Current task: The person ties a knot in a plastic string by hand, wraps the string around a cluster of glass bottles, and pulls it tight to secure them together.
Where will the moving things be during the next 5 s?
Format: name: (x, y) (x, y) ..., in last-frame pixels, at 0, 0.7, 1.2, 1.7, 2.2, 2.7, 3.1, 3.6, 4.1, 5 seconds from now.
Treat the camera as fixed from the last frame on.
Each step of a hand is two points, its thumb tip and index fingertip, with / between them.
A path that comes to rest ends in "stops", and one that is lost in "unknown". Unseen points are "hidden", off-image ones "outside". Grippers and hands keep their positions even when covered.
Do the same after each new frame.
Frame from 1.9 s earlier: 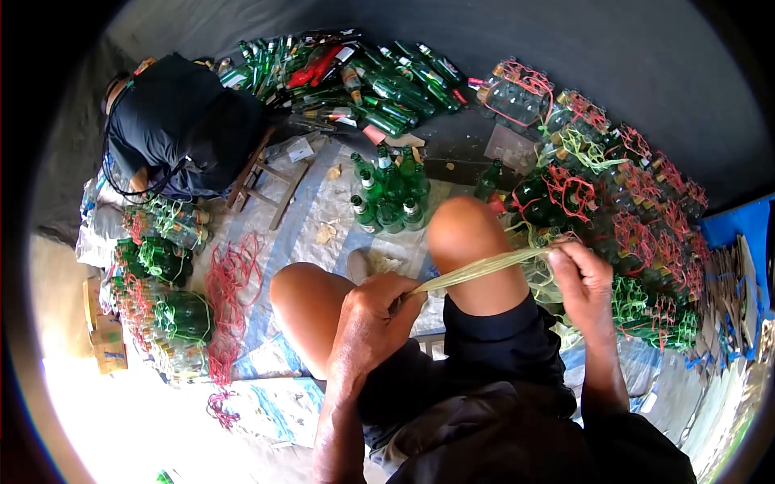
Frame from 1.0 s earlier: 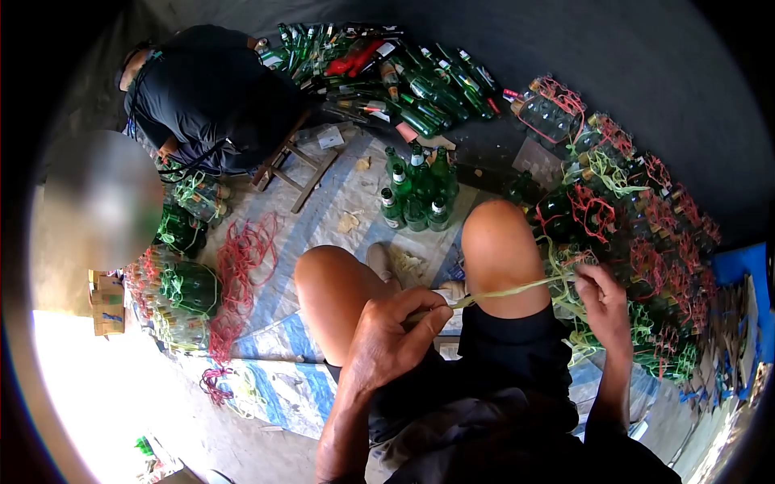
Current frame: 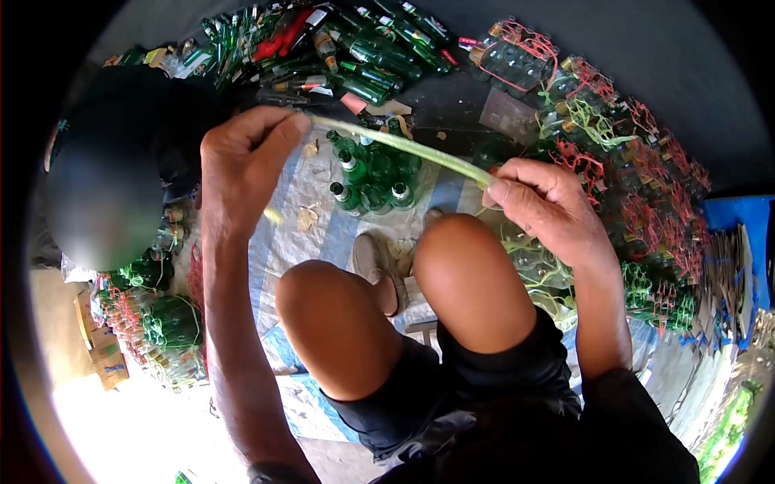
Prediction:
yellow-green plastic string: (400, 144) (363, 122) (388, 138) (387, 141) (389, 141) (429, 192) (451, 207) (464, 186) (463, 190) (468, 194)
left hand: (301, 124)/(303, 122) (319, 132)/(318, 134) (334, 160)/(338, 162) (334, 163)/(339, 166) (337, 165)/(339, 168) (341, 162)/(344, 163) (341, 161)/(344, 160) (337, 174)/(339, 170) (341, 199)/(338, 188) (357, 226)/(352, 209)
right hand: (495, 188)/(492, 204) (408, 116)/(411, 122) (411, 143)/(409, 146) (411, 149)/(406, 148) (412, 149)/(407, 147) (414, 150)/(408, 148) (421, 161)/(416, 160) (424, 180)/(420, 175) (405, 207)/(409, 186) (409, 203)/(412, 185)

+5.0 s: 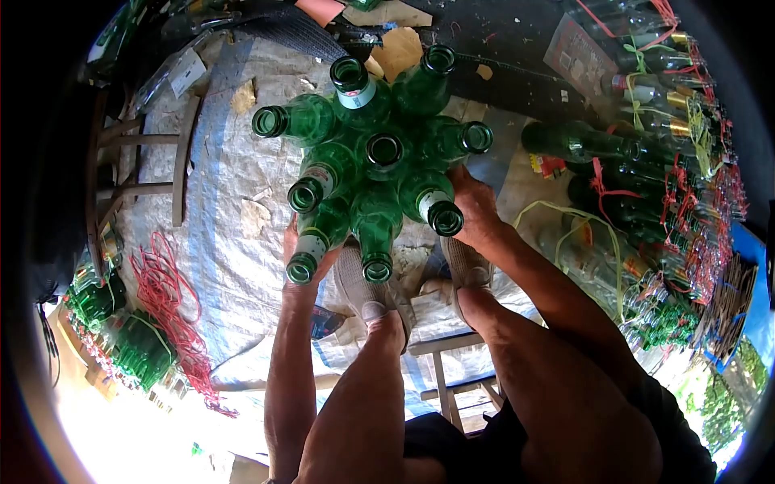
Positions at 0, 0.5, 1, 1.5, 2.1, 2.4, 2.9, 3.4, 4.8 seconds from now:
yellow-green plastic string: (533, 204) (534, 205) (535, 205) (535, 206) (383, 308) (387, 303) (407, 269) (430, 250) (464, 226)
left hand: (335, 232)/(324, 208) (348, 229)/(330, 215) (346, 234)/(342, 229) (345, 252)/(339, 247) (355, 250)/(363, 251) (361, 245)/(371, 248) (368, 247)/(377, 235) (395, 231)/(413, 227) (430, 220)/(447, 217)
right hand: (428, 204)/(436, 170) (434, 202)/(442, 172) (434, 210)/(442, 180) (437, 218)/(442, 190) (431, 209)/(439, 183) (428, 201)/(436, 182) (429, 199)/(441, 185) (437, 212)/(446, 205) (440, 272)/(450, 290)

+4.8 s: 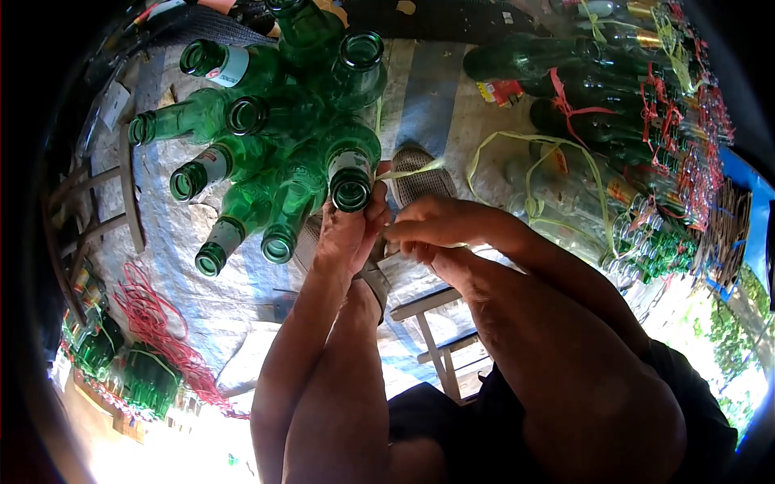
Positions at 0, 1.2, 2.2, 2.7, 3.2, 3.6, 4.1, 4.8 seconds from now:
yellow-green plastic string: (406, 173) (408, 157) (383, 157) (380, 147) (389, 167) (388, 160) (387, 139) (402, 237)
left hand: (364, 175)/(385, 167) (373, 175)/(372, 175) (379, 165)/(373, 174) (377, 162)/(375, 171) (382, 163)/(381, 176) (379, 166)/(379, 177) (352, 179)/(353, 181) (355, 181)/(354, 182)
right hand: (387, 231)/(406, 248) (452, 131)/(449, 151) (383, 144)/(379, 147) (384, 152)/(383, 158) (398, 178)/(400, 176) (407, 150)/(431, 156) (402, 131)/(403, 140) (395, 98)/(376, 84)

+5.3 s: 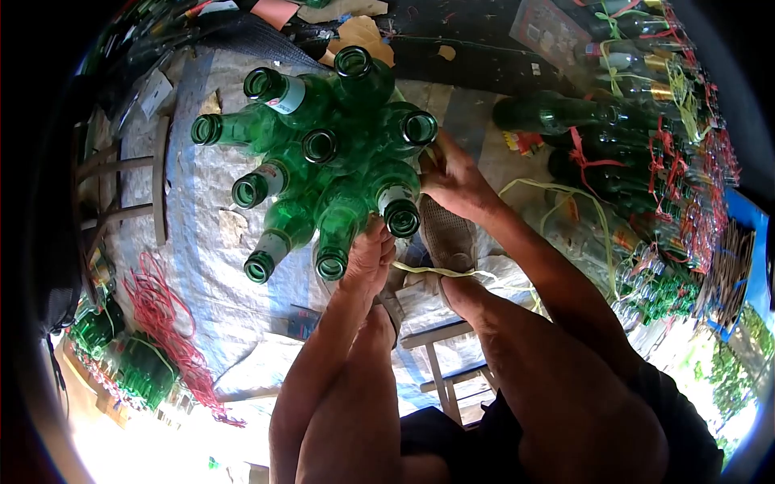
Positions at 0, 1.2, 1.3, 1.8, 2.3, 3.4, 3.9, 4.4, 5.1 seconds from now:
yellow-green plastic string: (426, 270) (412, 277) (411, 279) (415, 280) (414, 278) (422, 273) (416, 281) stops
cluster of green glass bottles: (325, 160) (337, 151) (339, 150) (347, 148) (351, 145) (349, 148) (352, 148) (355, 150) (342, 156)
left hand: (384, 214)/(387, 214) (381, 207)/(385, 231) (382, 206)/(384, 229) (397, 216)/(397, 222) (404, 228)/(390, 201) (381, 217)/(368, 196) (393, 225)/(390, 240) (248, 244)/(249, 235) (276, 202)/(279, 159)
right hand: (418, 176)/(412, 133) (386, 199)/(395, 159) (384, 199)/(393, 154) (385, 204)/(390, 159) (420, 188)/(418, 160) (421, 194)/(411, 186) (407, 207)/(404, 203) (414, 207)/(405, 197) (413, 211)/(405, 202)

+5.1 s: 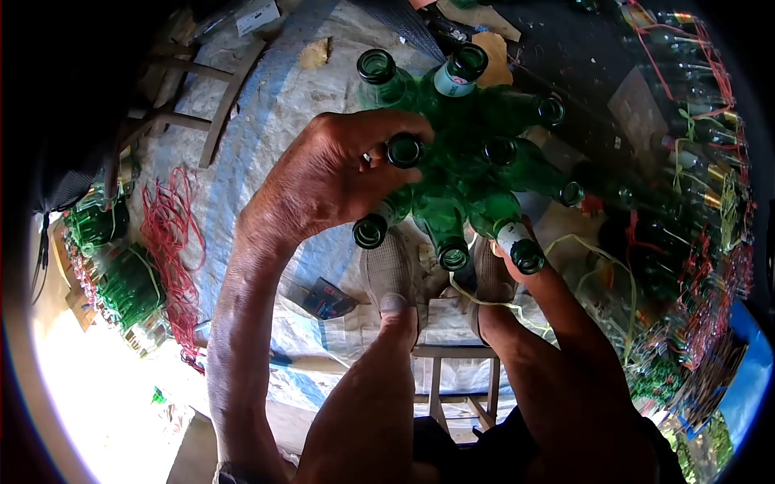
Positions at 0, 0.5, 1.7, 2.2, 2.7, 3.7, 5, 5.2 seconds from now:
left hand: (404, 174)/(429, 135) (400, 172)/(423, 129) (392, 169)/(423, 118) (409, 226)/(392, 177) (400, 235)/(389, 189) (395, 255)/(395, 208) (410, 187)/(426, 156) (418, 184)/(423, 156)

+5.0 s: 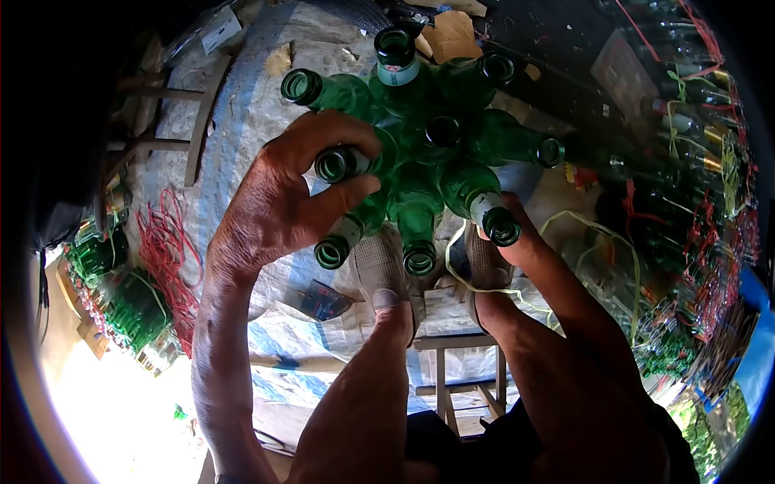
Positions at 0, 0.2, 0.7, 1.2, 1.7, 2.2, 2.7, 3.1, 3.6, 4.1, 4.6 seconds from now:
cluster of green glass bottles: (414, 145) (416, 144) (418, 146) (415, 147) (416, 145) (416, 145) (415, 145) (406, 148) (420, 151) (429, 145) (434, 141)
left hand: (363, 183)/(375, 149) (371, 180)/(371, 150) (407, 162)/(382, 164) (403, 161)/(384, 152) (416, 175)/(400, 167) (413, 177)/(384, 181) (410, 178)/(388, 177) (379, 200)/(370, 127) (315, 141)/(350, 126) (335, 144)/(332, 124) (340, 127)/(342, 111)

